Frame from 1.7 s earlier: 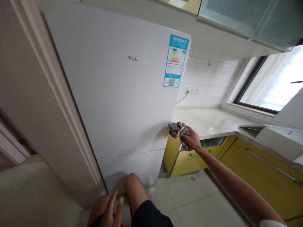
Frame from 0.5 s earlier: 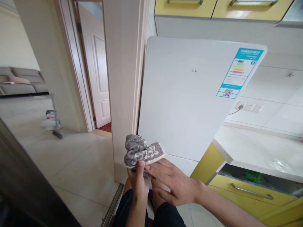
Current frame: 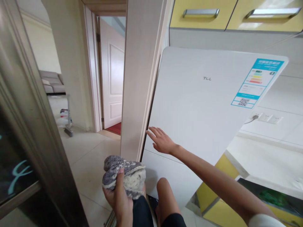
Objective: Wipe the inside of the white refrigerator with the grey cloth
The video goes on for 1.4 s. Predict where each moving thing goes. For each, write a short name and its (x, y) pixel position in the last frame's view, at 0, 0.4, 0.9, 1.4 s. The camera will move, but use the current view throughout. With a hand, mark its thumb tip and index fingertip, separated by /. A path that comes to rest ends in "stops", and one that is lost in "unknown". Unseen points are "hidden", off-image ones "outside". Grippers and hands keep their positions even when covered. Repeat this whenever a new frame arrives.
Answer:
grey patterned cloth: (125, 176) (121, 180) (119, 182) (117, 183)
white upper refrigerator door: (201, 113) (201, 111) (201, 111) (202, 99)
left hand: (122, 167)/(114, 170) (119, 171)/(111, 175) (116, 173)/(109, 176) (115, 175)/(106, 179)
right hand: (155, 143)/(147, 132) (147, 132)/(145, 130) (147, 134)/(146, 132) (145, 161)/(144, 153)

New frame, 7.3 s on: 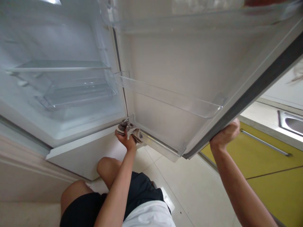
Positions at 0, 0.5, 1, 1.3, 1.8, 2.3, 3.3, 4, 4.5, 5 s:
grey patterned cloth: hidden (143, 141) (175, 167) (172, 169) (153, 164) (135, 159) (127, 137) (133, 117) (157, 133) (175, 142)
white upper refrigerator door: (182, 73) (179, 73) (180, 74) (179, 74) (182, 71) (182, 71) (182, 71) (180, 73) (179, 74) (175, 73)
right hand: (236, 120)/(228, 126) (235, 120)/(228, 126) (233, 116)/(224, 119) (234, 116)/(223, 118) (172, 162)/(168, 157) (167, 142)/(155, 142) (234, 144)/(220, 128) unknown

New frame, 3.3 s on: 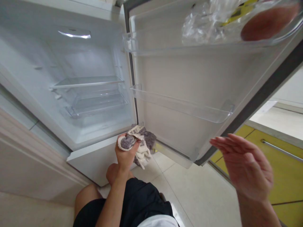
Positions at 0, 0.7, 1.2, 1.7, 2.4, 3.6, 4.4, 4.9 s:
grey patterned cloth: (138, 143) (143, 124) (166, 141) (185, 151) (147, 128) (168, 119) (173, 143) (151, 131)
white upper refrigerator door: (189, 85) (187, 85) (186, 85) (183, 84) (187, 83) hidden (189, 81) (190, 85)
left hand: (139, 140)/(131, 135) (149, 131)/(152, 125) (168, 148)/(170, 145) (189, 154)/(191, 149) (155, 130)/(157, 130) (172, 118)/(167, 112) (177, 144)/(179, 139) (152, 128)/(153, 122)

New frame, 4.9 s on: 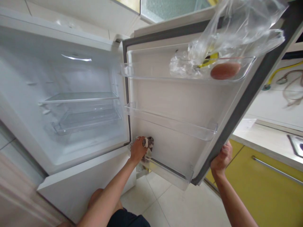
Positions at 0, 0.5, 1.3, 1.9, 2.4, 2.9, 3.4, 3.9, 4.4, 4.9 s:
grey patterned cloth: (144, 149) (133, 146) (127, 159) (166, 151) (153, 168) (137, 178) (171, 159) (268, 156) (225, 154) (154, 126)
white upper refrigerator door: (179, 106) (177, 106) (177, 106) (177, 106) (177, 106) (177, 106) (177, 106) (180, 108) (176, 109) (181, 112)
left hand: (145, 146)/(146, 139) (129, 140)/(125, 140) (139, 176)/(118, 154) (135, 184)/(116, 157) (129, 174)/(128, 161) (139, 179)/(141, 170) (129, 173)/(129, 159) (157, 165)/(158, 160) (156, 164)/(159, 164) (157, 165)/(159, 163)
right hand: (227, 148)/(217, 143) (226, 150)/(230, 146) (127, 176)/(140, 145) (160, 152)/(163, 141) (156, 170)/(154, 150) (136, 197)/(137, 157) (174, 157)/(181, 148) (244, 147)/(298, 149) (227, 148)/(243, 145) (153, 131)/(160, 118)

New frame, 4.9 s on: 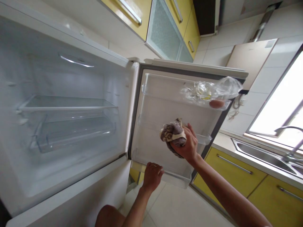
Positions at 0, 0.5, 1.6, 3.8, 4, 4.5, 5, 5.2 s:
grey patterned cloth: (174, 136) (130, 127) (175, 143) (176, 112) (158, 112) (155, 118) (176, 123) (192, 126)
right hand: (171, 140)/(179, 130) (125, 130)/(122, 126) (176, 140)/(181, 136) (172, 108)/(176, 100) (158, 112)/(155, 105) (149, 117)/(149, 118) (176, 122)/(170, 123) (191, 127)/(182, 127)

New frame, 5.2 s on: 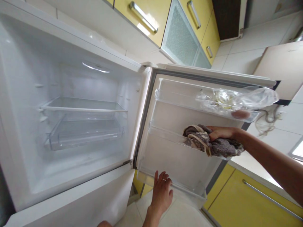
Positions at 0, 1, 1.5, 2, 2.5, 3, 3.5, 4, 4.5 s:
grey patterned cloth: (212, 142) (170, 129) (172, 128) (174, 127) (164, 121) (206, 134) (229, 141) (264, 155) (256, 199)
white upper refrigerator door: (190, 131) (192, 132) (194, 131) (194, 130) (190, 133) (187, 135) (186, 136) stops
left hand: (171, 190)/(172, 185) (171, 195)/(172, 188) (172, 193)/(173, 186) (172, 192)/(173, 185) (167, 193)/(171, 186) (168, 192)/(170, 186) (168, 193)/(169, 187) (168, 192)/(168, 187) (167, 192)/(167, 188)
right hand: (209, 142)/(196, 140) (166, 126)/(163, 128) unknown

